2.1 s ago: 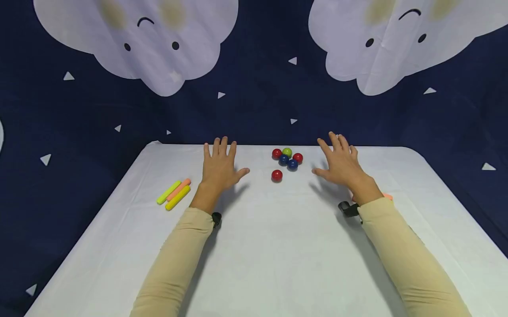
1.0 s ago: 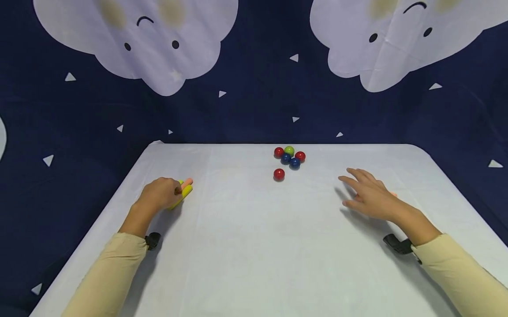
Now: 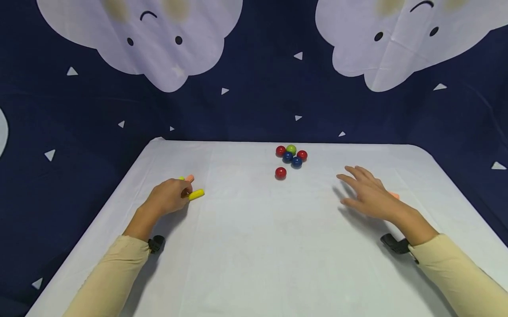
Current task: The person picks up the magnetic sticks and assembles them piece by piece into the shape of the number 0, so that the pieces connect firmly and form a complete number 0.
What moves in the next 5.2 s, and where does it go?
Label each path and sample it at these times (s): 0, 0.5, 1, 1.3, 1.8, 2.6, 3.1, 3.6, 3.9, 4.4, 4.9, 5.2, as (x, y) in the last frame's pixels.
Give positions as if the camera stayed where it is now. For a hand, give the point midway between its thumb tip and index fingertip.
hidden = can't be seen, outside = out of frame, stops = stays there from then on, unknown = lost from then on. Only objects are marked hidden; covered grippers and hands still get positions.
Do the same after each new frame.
yellow magnetic stick: (190, 196) (205, 191) (218, 185) (226, 181) (245, 180) (254, 179) (255, 179) (257, 179) (260, 179) (267, 178) (273, 178) (279, 180)
red magnetic ball: (281, 173) (281, 173) (281, 173) (281, 173) (281, 173) (281, 173) (281, 175) (299, 179) stops
left hand: (188, 197) (203, 190) (218, 183) (225, 180) (244, 180) (253, 178) (253, 179) (256, 179) (260, 179) (267, 178) (273, 177) (278, 179)
right hand: (340, 189) (333, 187) (329, 188) (324, 188) (316, 190) (291, 176) (283, 174) (298, 179) stops

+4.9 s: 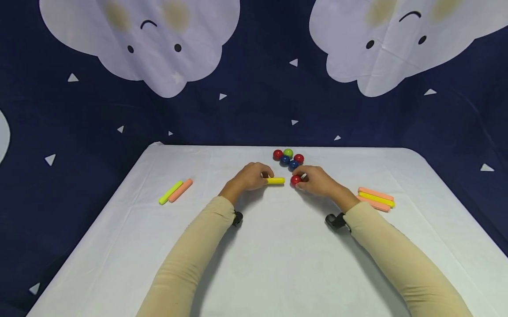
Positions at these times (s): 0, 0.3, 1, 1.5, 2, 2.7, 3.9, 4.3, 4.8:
red magnetic ball: (278, 155) (278, 155) (278, 155) (278, 155) (278, 155) (278, 155) (274, 155) (268, 157) (262, 161)
left hand: (270, 180) (275, 182) (273, 181) (272, 180) (260, 172) (257, 173) (271, 158) (270, 158) (264, 161)

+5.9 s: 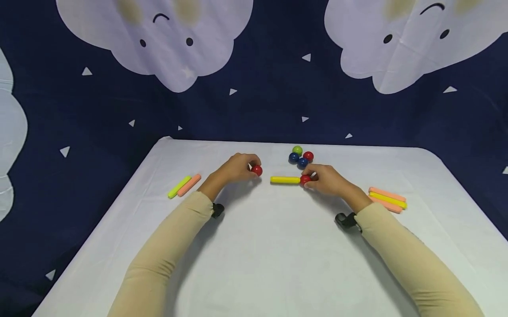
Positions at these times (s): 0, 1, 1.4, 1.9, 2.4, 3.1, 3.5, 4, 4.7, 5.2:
yellow magnetic stick: (285, 180) (285, 180) (276, 180) (275, 179) stops
red magnetic ball: (306, 180) (302, 181) (297, 180) (294, 179) (294, 178) hidden hidden hidden hidden hidden
lime green magnetic stick: (179, 187) (179, 187) (179, 187) (179, 187) (179, 187) (179, 187) (179, 186) (179, 186) (177, 184) (192, 183)
left hand: (259, 172) (261, 180) (259, 180) (257, 179) (256, 179) (248, 173) (216, 165) (183, 179) (179, 180) (195, 180)
right hand: (305, 182) (300, 182) (296, 181) (294, 179) (291, 179) (269, 175) (256, 176) stops

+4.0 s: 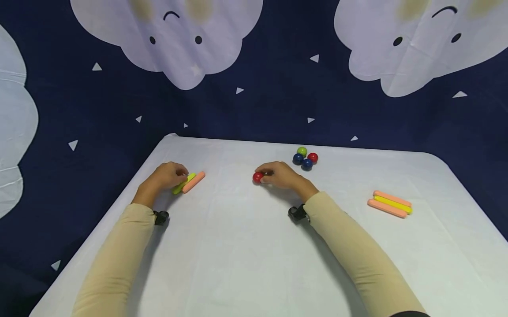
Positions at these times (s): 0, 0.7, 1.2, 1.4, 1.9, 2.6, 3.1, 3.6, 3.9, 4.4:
lime green magnetic stick: (184, 183) (182, 181) (197, 181) (209, 188) (237, 197) (248, 196) (250, 196) (254, 196) stops
left hand: (188, 176) (184, 177) (200, 178) (213, 185) (241, 192) (252, 192) (254, 194) (251, 191) (250, 177) (262, 180)
right hand: (260, 176) (260, 176) (259, 175) (259, 174) (260, 174) (259, 175) (259, 177) (265, 179) (287, 182) (300, 183)

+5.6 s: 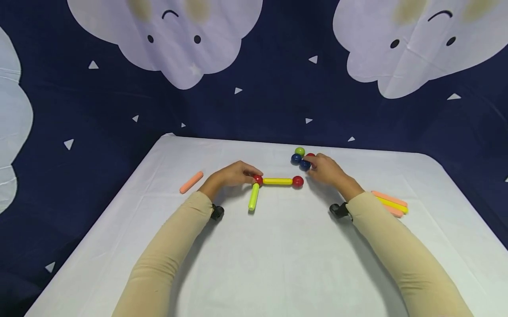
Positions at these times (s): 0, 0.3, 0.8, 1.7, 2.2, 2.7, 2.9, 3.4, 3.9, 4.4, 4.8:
lime green magnetic stick: (254, 197) (254, 197) (254, 197) (254, 197) (254, 197) (254, 197) (259, 195) (260, 192) stops
blue magnetic ball: (305, 165) (307, 170) (312, 171) (285, 204) (261, 210) (255, 212) (257, 214) (259, 210) (261, 207) stops
right hand: (307, 165) (309, 167) (313, 170) (284, 205) (260, 212) (255, 215) (256, 215) (260, 212) (261, 209) stops

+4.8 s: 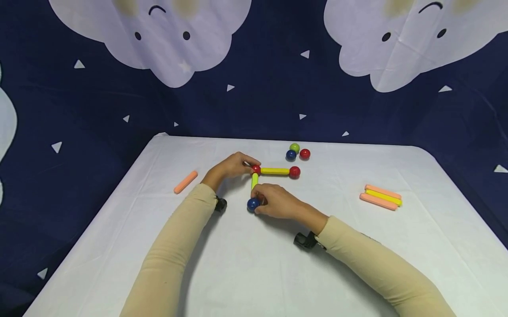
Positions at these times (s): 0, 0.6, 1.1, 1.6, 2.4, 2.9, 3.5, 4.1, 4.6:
salmon pink magnetic stick: (186, 181) (186, 181) (186, 181) (186, 181) (186, 181) (186, 182) (187, 186) (191, 192) (218, 205)
left hand: (258, 169) (257, 168) (246, 165) (222, 166) (198, 169) (191, 172) (193, 180) (198, 186) (226, 195)
right hand: (255, 206) (267, 198) (267, 182) (258, 172) (257, 169) (256, 169) (254, 168) stops

